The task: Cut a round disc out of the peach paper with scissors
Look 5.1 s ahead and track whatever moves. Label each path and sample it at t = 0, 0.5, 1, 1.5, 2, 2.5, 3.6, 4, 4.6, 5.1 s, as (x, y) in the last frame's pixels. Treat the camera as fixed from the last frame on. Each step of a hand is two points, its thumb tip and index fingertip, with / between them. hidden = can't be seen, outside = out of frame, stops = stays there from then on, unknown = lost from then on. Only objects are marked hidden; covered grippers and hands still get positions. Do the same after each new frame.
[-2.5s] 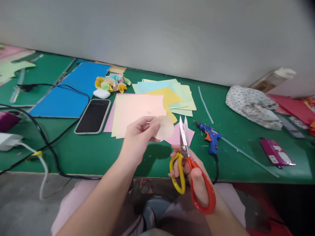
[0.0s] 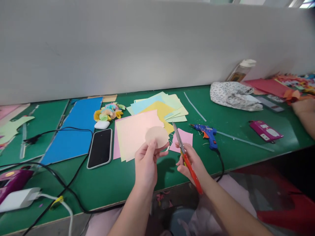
peach paper disc: (157, 137) (155, 140) (159, 141) (161, 143) (160, 143) (159, 143) stops
red and yellow handled scissors: (185, 156) (177, 160) (175, 165) stops
left hand: (162, 137)/(159, 140) (155, 141)/(155, 147) (156, 145)/(160, 148) (166, 145)/(161, 141) (167, 143)/(161, 139) stops
right hand: (177, 167)/(175, 145) (173, 180)/(165, 147) (173, 191)/(161, 151) (174, 190)/(162, 150) (174, 189)/(161, 150) (174, 192)/(161, 153) (175, 194)/(162, 152) (174, 191)/(163, 152) (176, 190)/(162, 153) (176, 186)/(161, 155)

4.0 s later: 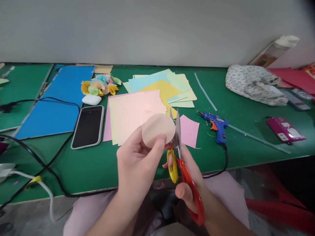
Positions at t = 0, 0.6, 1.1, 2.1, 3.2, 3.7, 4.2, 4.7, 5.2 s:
peach paper disc: (158, 130) (158, 130) (158, 130) (157, 131) (155, 130) (153, 129) (152, 128) (150, 126) (149, 125)
left hand: (168, 131)/(163, 125) (166, 131)/(162, 125) (167, 131)/(161, 123) (164, 131)/(164, 138) (164, 130)/(160, 131) (164, 129)/(158, 131) (162, 128)/(156, 129) (159, 127)/(154, 130) (156, 125)/(152, 129)
right hand: (176, 203)/(162, 142) (178, 202)/(161, 142) (179, 197)/(160, 144) (179, 205)/(160, 144) (176, 194)/(159, 146) (174, 193)/(161, 149) (173, 192)/(161, 150) (173, 193)/(162, 151) (173, 193)/(161, 153)

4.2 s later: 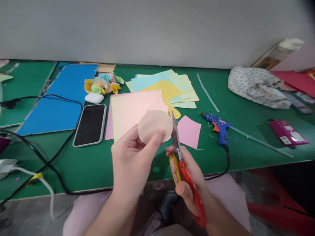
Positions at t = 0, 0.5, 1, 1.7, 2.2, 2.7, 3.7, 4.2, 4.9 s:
peach paper disc: (155, 127) (154, 125) (152, 124) (151, 124) (150, 123) (149, 122) (148, 121) (150, 121) (160, 126)
left hand: (165, 127)/(159, 128) (162, 126)/(157, 130) (159, 124)/(155, 128) (157, 125)/(152, 127) (155, 125)/(149, 127) (154, 123)/(150, 123) (151, 121)/(145, 117) (153, 123)/(148, 118) (164, 130)/(159, 125)
right hand: (176, 193)/(163, 150) (176, 193)/(164, 151) (176, 194)/(163, 153) (176, 193)/(164, 154) (176, 193)/(164, 155) stops

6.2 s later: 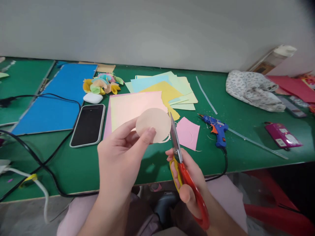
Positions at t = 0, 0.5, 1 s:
left hand: (154, 127)/(147, 120) (152, 126)/(144, 118) (150, 124)/(140, 116)

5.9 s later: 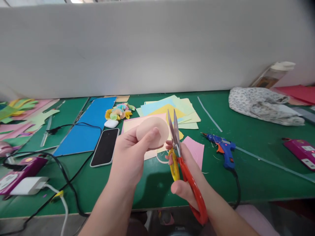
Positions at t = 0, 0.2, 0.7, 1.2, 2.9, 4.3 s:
peach paper disc: (153, 132) (152, 131) (154, 133) (155, 134) (177, 140) (160, 129)
red and yellow handled scissors: (179, 158) (178, 160) (177, 160) (178, 160) (209, 141) (178, 158)
left hand: (162, 127)/(158, 131) (158, 126)/(156, 131) (162, 129)/(158, 138) (163, 130)/(160, 138) (182, 135)/(178, 147) (160, 125)/(161, 129)
right hand: (171, 194)/(164, 142) (170, 200)/(162, 144) (174, 196)/(162, 147) (174, 189)/(162, 146) (191, 140)/(193, 128) (170, 181)/(165, 144)

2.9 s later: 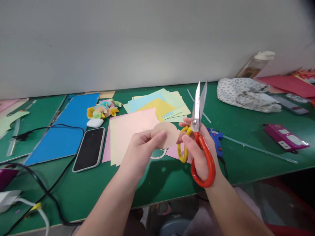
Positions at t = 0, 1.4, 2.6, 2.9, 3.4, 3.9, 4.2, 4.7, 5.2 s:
peach paper disc: (164, 135) (145, 125) (146, 126) (146, 126) (143, 124) (145, 125) (145, 125) (144, 124) (142, 123)
red and yellow handled scissors: (196, 134) (165, 154) stops
left hand: (170, 130)/(166, 142) (144, 121)/(147, 125) (144, 122)/(150, 126) (143, 122)/(148, 123) (141, 119)/(143, 120) (143, 120)/(147, 122) (143, 120)/(147, 122) (143, 119)/(145, 120) (142, 118)/(144, 122)
right hand: (179, 134)/(181, 121) (155, 180)/(152, 140) (160, 175)/(154, 143) (159, 171)/(152, 144) (159, 181)/(152, 142) (160, 179)/(152, 143) (159, 173)/(152, 145) (159, 170)/(153, 147) (158, 169)/(153, 149)

